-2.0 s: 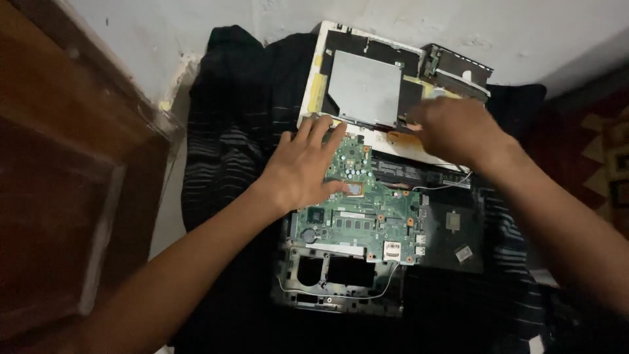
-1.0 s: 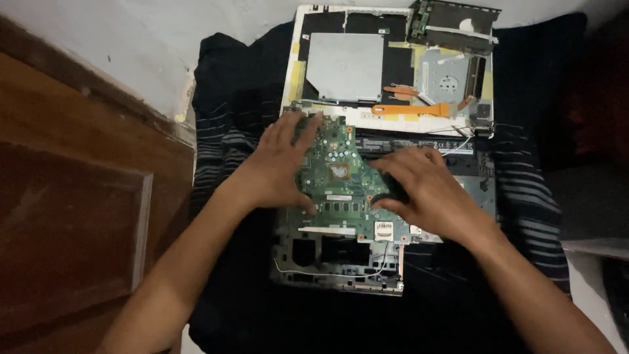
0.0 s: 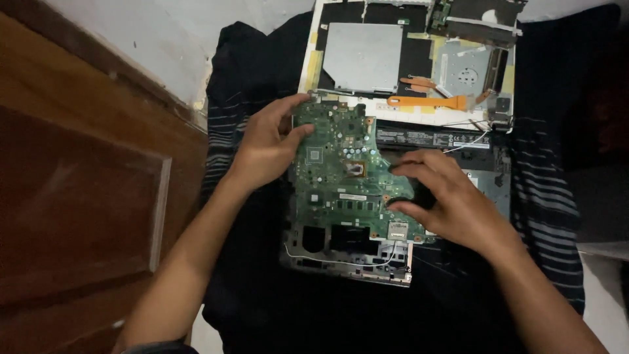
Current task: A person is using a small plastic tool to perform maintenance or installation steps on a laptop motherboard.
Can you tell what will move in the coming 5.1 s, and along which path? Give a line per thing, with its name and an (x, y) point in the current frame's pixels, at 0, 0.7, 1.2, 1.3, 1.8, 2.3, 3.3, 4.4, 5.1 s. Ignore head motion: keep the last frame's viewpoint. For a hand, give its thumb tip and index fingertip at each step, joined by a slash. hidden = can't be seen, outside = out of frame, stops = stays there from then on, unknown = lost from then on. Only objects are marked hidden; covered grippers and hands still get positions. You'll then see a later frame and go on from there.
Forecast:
green laptop motherboard: (350, 180) (345, 196) (348, 199) (348, 204) (348, 213) (356, 215) stops
left hand: (308, 126)/(307, 95) (311, 143)/(307, 118) (310, 139)/(309, 117) (316, 145)/(314, 122) (313, 158)/(310, 137) (318, 150)/(308, 126) (212, 230)/(212, 224) (309, 101)/(299, 80) (280, 117)/(274, 124)
right hand: (396, 209)/(392, 177) (383, 222)/(380, 192) (388, 231)/(382, 185) (387, 234)/(381, 186) (382, 233)/(382, 202) (426, 185)/(429, 172) (550, 250)/(551, 249) (533, 89)/(534, 86) (517, 115)/(519, 109)

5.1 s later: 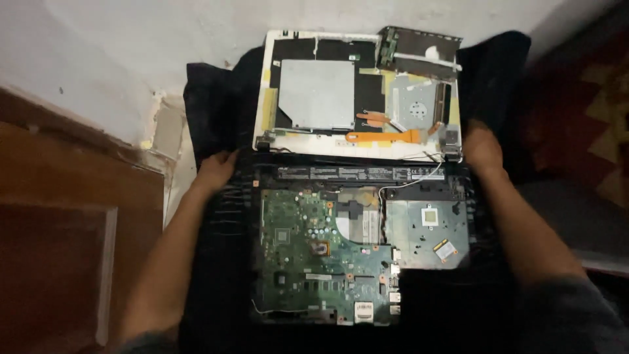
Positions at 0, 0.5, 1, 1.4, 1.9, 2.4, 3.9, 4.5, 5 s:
left hand: (238, 151)/(233, 157) (232, 158)/(223, 165) (224, 153)/(224, 146) (279, 181)/(276, 176) (287, 195)/(284, 180) (290, 195)/(283, 189) (289, 193)/(284, 183) (294, 196)/(286, 189) (297, 197)/(289, 185)
right hand: (463, 137)/(465, 130) (471, 141)/(467, 134) (470, 143)/(469, 134) (431, 184)/(433, 177) (371, 267)/(378, 234) (363, 264)/(375, 248) (372, 249)/(372, 236) (387, 208)/(385, 201) (404, 143)/(381, 121)

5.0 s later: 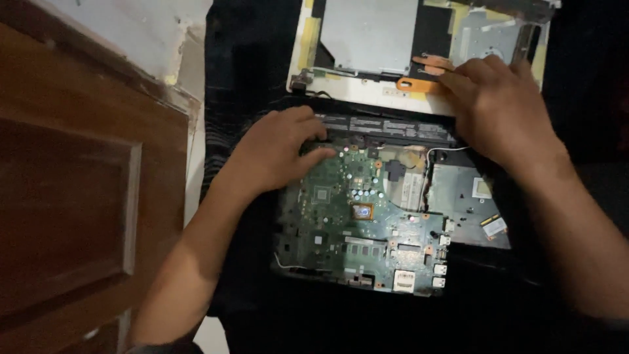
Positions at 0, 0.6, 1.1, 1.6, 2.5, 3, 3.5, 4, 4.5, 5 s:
small orange plastic brush: (438, 88) (401, 171) (417, 153) (420, 156) (413, 173) (435, 163) (415, 167) (405, 177) (417, 168) (412, 161)
left hand: (333, 153)/(324, 139) (363, 158)/(364, 106) (364, 150)/(360, 110) stops
right hand: (465, 102)/(442, 72) (379, 186)/(376, 175) (395, 162)/(396, 157) (396, 163)/(391, 160) (397, 186)/(387, 180) (413, 178)/(409, 170) (392, 180)/(394, 175) (381, 182)/(379, 179) (389, 176)/(384, 172) (389, 166)/(384, 167)

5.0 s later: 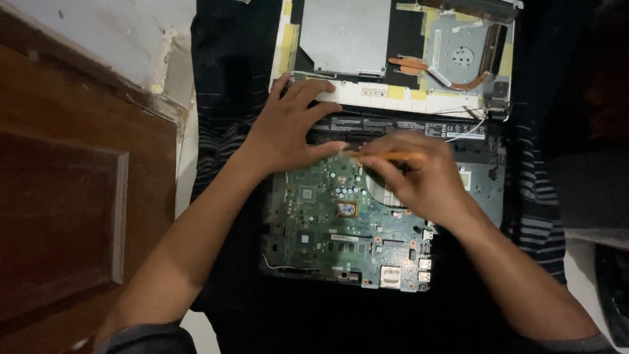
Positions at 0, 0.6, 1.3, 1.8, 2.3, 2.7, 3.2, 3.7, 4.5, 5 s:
small orange plastic brush: (387, 156) (393, 154) (392, 163) (378, 164) (363, 179) (365, 163) (347, 177) (350, 170) (330, 208) (336, 200)
left hand: (344, 147)/(337, 112) (345, 147)/(338, 112) (346, 147)/(338, 112) (345, 146)/(337, 112) (326, 137)/(330, 113) stops
right hand: (367, 163)/(363, 164) (374, 162)/(368, 161) (371, 171)/(367, 169) (363, 171)/(353, 171) (339, 184)/(332, 184) (344, 168)/(337, 164) (331, 185)/(322, 181) (328, 175)/(321, 171) (312, 218)/(303, 215) (320, 207)/(303, 205)

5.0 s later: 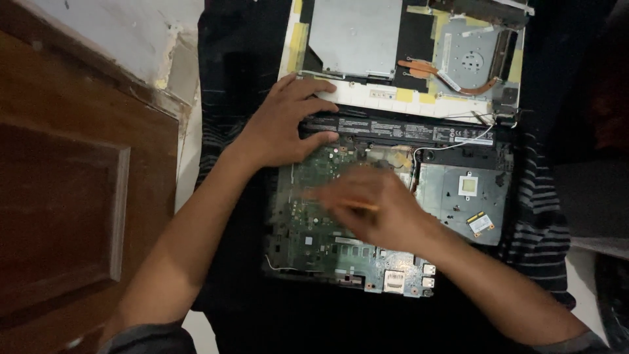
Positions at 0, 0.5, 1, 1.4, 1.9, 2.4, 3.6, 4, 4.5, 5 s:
small orange plastic brush: (344, 202) (350, 198) (340, 225) (355, 209) (362, 218) (377, 190) (379, 197) (393, 183) (387, 201) (399, 187)
right hand: (328, 208)/(310, 206) (334, 202)/(323, 201) (332, 228)/(311, 232) (345, 215)/(329, 217) (350, 226)/(336, 234) (364, 196)/(353, 196) (365, 205)/(351, 206) (379, 191)/(370, 190) (374, 213)/(363, 213) (386, 202)/(378, 198)

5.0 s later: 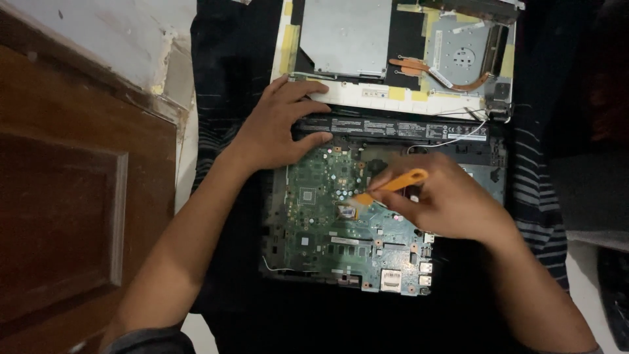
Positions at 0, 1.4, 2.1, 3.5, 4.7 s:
small orange plastic brush: (392, 186) (394, 206) (398, 210) (415, 202) (416, 253)
right hand: (379, 201)/(371, 197) (384, 217)/(371, 219) (390, 226)/(381, 227) (404, 220)/(392, 225) (414, 269)/(415, 271)

